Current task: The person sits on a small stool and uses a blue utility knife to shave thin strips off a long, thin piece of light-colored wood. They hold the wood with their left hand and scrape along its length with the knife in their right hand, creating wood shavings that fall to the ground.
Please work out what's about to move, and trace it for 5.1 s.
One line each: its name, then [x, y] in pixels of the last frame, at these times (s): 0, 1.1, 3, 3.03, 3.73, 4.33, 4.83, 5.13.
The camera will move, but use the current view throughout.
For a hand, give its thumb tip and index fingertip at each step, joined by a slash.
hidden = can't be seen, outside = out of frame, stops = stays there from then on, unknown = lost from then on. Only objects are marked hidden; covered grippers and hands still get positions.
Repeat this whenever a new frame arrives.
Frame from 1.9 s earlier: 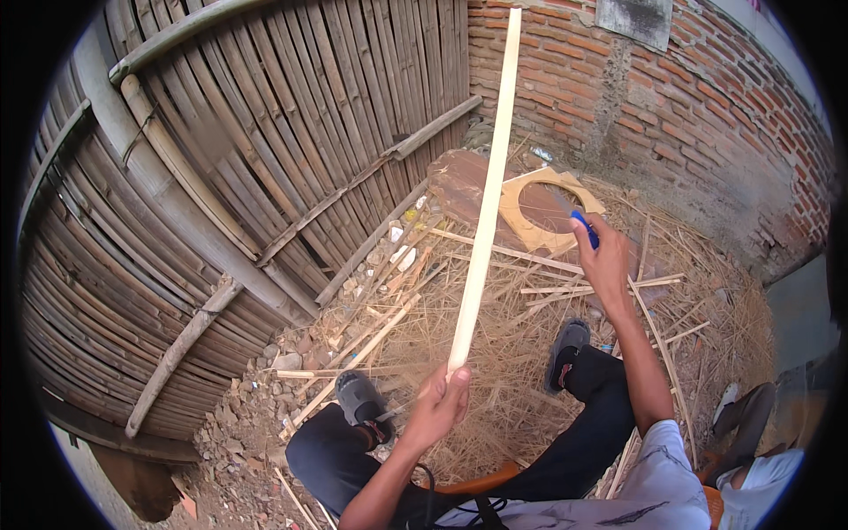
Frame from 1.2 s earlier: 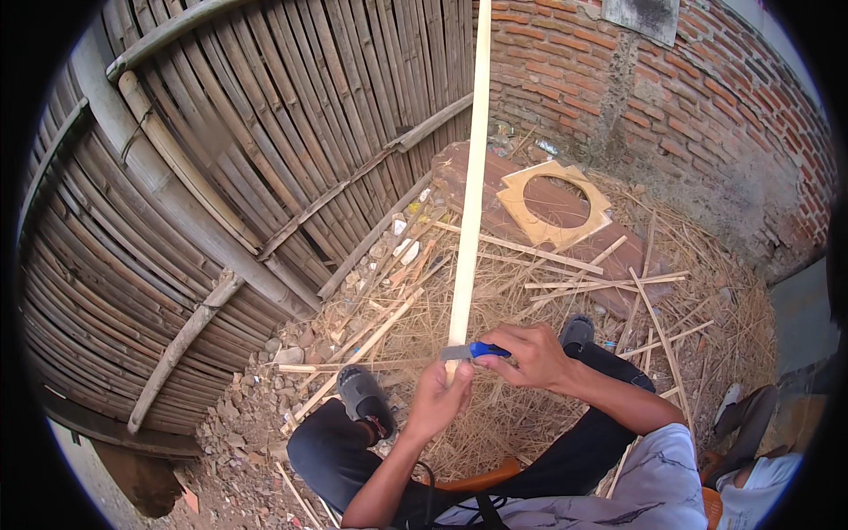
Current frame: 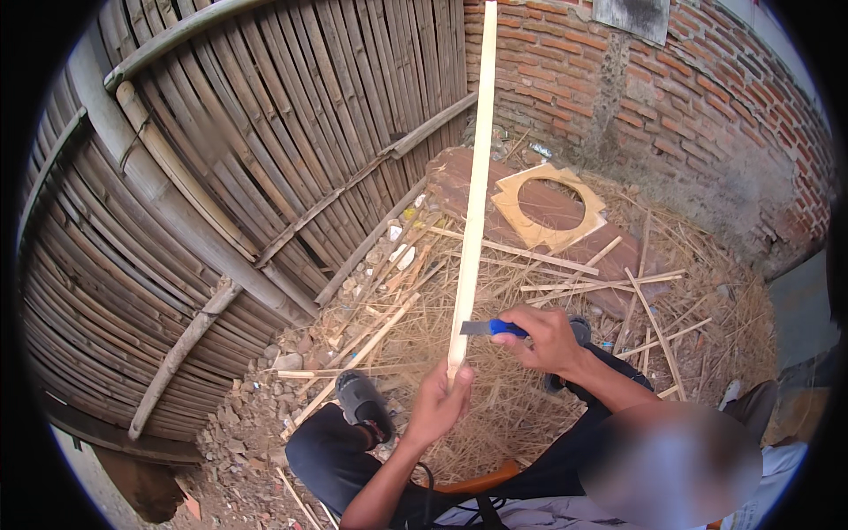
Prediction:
long light-colored wood strip: [478, 185] [537, 211] [488, 190] [485, 190] [519, 228] [494, 211] [486, 208] [493, 217]
blue utility knife: [502, 327] [589, 225] [484, 348] [484, 349] [533, 266] [485, 346] stops
left hand: [468, 366]/[468, 378] [472, 374]/[477, 392] [483, 363]/[474, 372] [480, 362]/[474, 373] [483, 370]/[474, 379] [477, 361]/[470, 360] [468, 358]/[463, 372] [465, 354]/[460, 373]
right hand: [496, 335]/[504, 320] [578, 222]/[580, 227] [482, 357]/[485, 341] [482, 359]/[484, 343] [526, 269]/[530, 262] [482, 357]/[487, 343] [476, 359]/[477, 345] [476, 358]/[479, 344]

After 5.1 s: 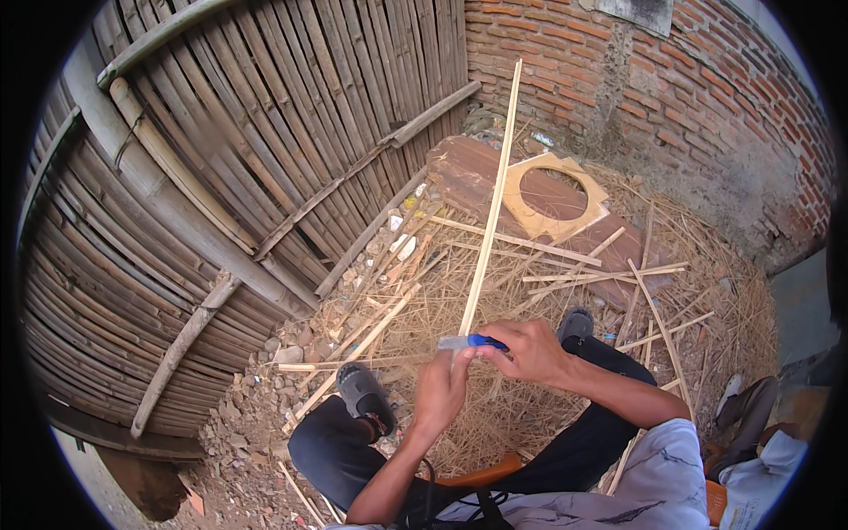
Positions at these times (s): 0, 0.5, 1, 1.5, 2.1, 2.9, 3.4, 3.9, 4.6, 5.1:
long light-colored wood strip: [496, 207] [495, 202] [528, 235] [476, 183] [491, 190] [478, 219] [529, 192] [529, 195] [520, 176] [542, 212]
blue utility knife: [481, 341] [481, 329] [585, 211] [477, 337] [476, 335] [577, 192] [507, 315] [516, 319] [492, 355] [589, 203]
left hand: [467, 348]/[462, 367] [460, 345]/[459, 343] [467, 368]/[458, 376] [458, 352]/[452, 348] [458, 342]/[454, 344] [434, 374]/[430, 386] [446, 398]/[459, 412] [451, 392]/[475, 407] [493, 365]/[474, 374] [484, 383]/[465, 392]
right hand: [478, 352]/[481, 337] [479, 340]/[483, 326] [582, 211]/[585, 217] [473, 349]/[476, 332] [472, 348]/[476, 329] [570, 195]/[570, 195] [473, 342]/[469, 307] [489, 333]/[487, 308] [488, 369]/[494, 349] [585, 202]/[583, 202]

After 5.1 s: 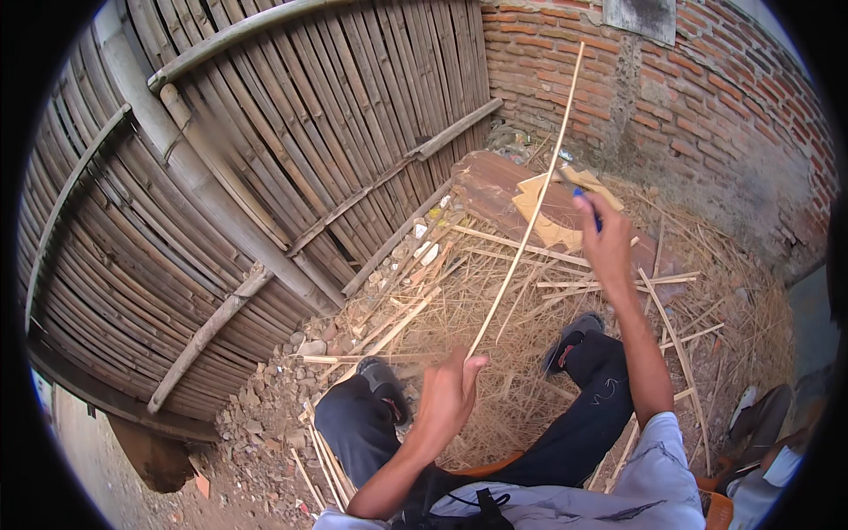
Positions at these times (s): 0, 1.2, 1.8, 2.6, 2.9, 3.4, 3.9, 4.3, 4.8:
long light-colored wood strip: [538, 207] [549, 193] [529, 177] [404, 268] [481, 171] [548, 203] [509, 170] [519, 167] [520, 184]
blue utility knife: [583, 200] [551, 234] [543, 258] [521, 284] [536, 254] [555, 240] [500, 294] [480, 303] [488, 295]
left hand: [483, 357]/[467, 368] [482, 311]/[503, 325] [496, 327]/[503, 322] [421, 284]/[425, 261] [436, 249]/[405, 208] [495, 328]/[491, 351] [490, 319]/[473, 321] [481, 312]/[462, 327] [477, 307]/[464, 310]
right hand: [578, 198]/[579, 200] [521, 244]/[530, 233] [518, 265]/[520, 254] [506, 297]/[508, 287] [512, 262]/[507, 264] [528, 237]/[524, 234] [493, 304]/[499, 289] [480, 314]/[483, 298] [485, 306]/[489, 291]

